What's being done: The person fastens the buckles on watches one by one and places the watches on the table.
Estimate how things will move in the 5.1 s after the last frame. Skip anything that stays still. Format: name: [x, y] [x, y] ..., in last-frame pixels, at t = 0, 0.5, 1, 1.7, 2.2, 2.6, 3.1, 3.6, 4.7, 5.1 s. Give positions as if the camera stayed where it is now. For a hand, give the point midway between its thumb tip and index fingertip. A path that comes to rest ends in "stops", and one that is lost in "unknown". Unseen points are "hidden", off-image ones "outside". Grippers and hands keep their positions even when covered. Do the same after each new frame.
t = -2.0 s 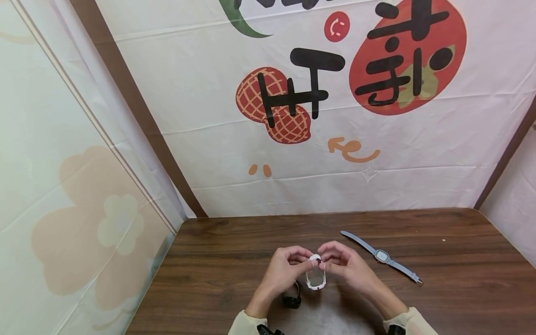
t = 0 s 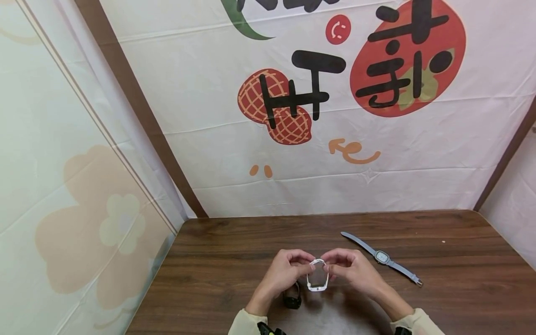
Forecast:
white watch: [317, 276] [319, 279] [321, 286] [326, 292] stops
left hand: [305, 264] [307, 267] [307, 273] [311, 280] [311, 279] [310, 278] [308, 277] [307, 276] [298, 253] [298, 253]
right hand: [312, 264] [312, 265] [313, 273] [317, 280] [318, 279] [319, 278] [318, 278] [318, 278] [347, 260] [370, 255]

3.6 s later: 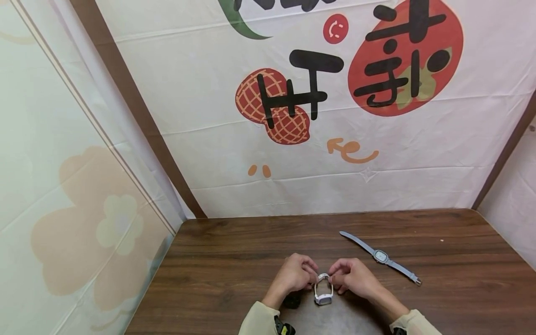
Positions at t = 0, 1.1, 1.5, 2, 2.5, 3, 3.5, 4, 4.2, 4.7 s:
light blue watch: [380, 256] [380, 256] [379, 254] [381, 254] [383, 256] [390, 251] [390, 250] [372, 241] [359, 239] [324, 243]
left hand: [306, 276] [297, 253] [297, 253] [299, 253] [300, 254] [302, 254] [302, 256] [304, 262] [308, 263] [315, 257]
right hand: [317, 278] [346, 260] [369, 254] [378, 263] [380, 263] [387, 256] [383, 249] [367, 240] [356, 237] [326, 239]

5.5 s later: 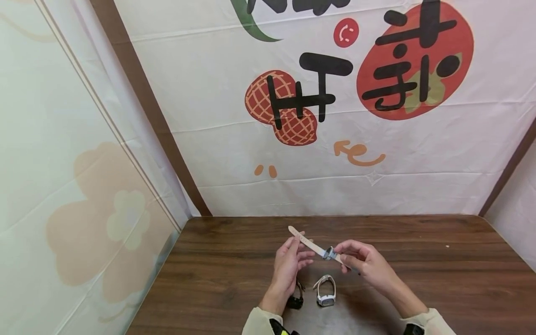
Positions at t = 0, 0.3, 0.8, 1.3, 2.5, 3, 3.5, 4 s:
light blue watch: [329, 253] [329, 255] [327, 250] [324, 250] [320, 257] [321, 256] [323, 260] [323, 262]
left hand: [291, 235] [291, 233] [285, 230] [284, 229] [287, 225] [289, 220] [297, 225] [309, 230]
right hand: [325, 254] [329, 253] [338, 237] [343, 232] [332, 226] [335, 227] [331, 227] [328, 226]

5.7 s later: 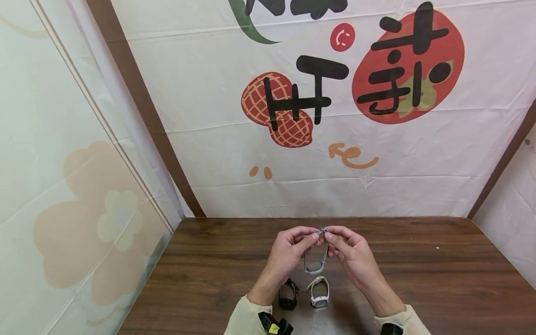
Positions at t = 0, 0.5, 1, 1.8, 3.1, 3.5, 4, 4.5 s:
left hand: [308, 234] [308, 235] [308, 238] [310, 239] [313, 245] [311, 248] [310, 250] [312, 255]
right hand: [314, 233] [311, 236] [312, 238] [311, 242] [314, 241] [315, 240] [325, 235] [328, 233]

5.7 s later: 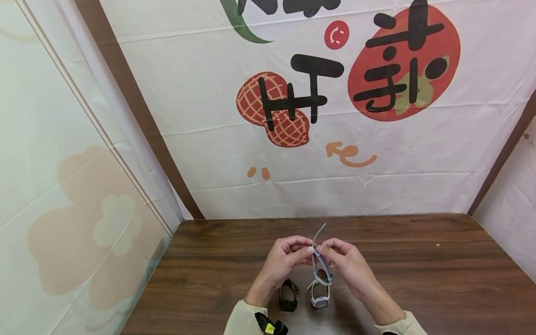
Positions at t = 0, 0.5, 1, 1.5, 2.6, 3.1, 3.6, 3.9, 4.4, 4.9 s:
light blue watch: [322, 265] [322, 266] [324, 267] [323, 264] [320, 259] [319, 259] [317, 257] [316, 258] [315, 260] [312, 260]
left hand: [303, 247] [303, 247] [304, 248] [304, 249] [303, 246] [302, 247] [300, 244] [299, 246] [296, 252] [293, 256]
right hand: [307, 248] [305, 253] [305, 254] [308, 253] [307, 247] [305, 249] [302, 253] [302, 254] stops

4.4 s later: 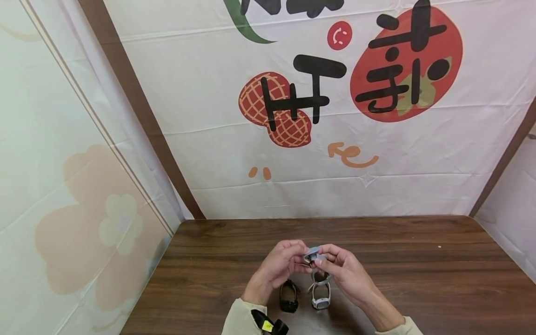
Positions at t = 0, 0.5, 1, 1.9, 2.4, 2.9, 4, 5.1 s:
left hand: [298, 252] [294, 256] [293, 258] [297, 249] [298, 249] [301, 249] [301, 248] [311, 252]
right hand: [304, 256] [303, 258] [302, 260] [305, 257] [304, 255] [303, 254] [308, 254] [314, 248]

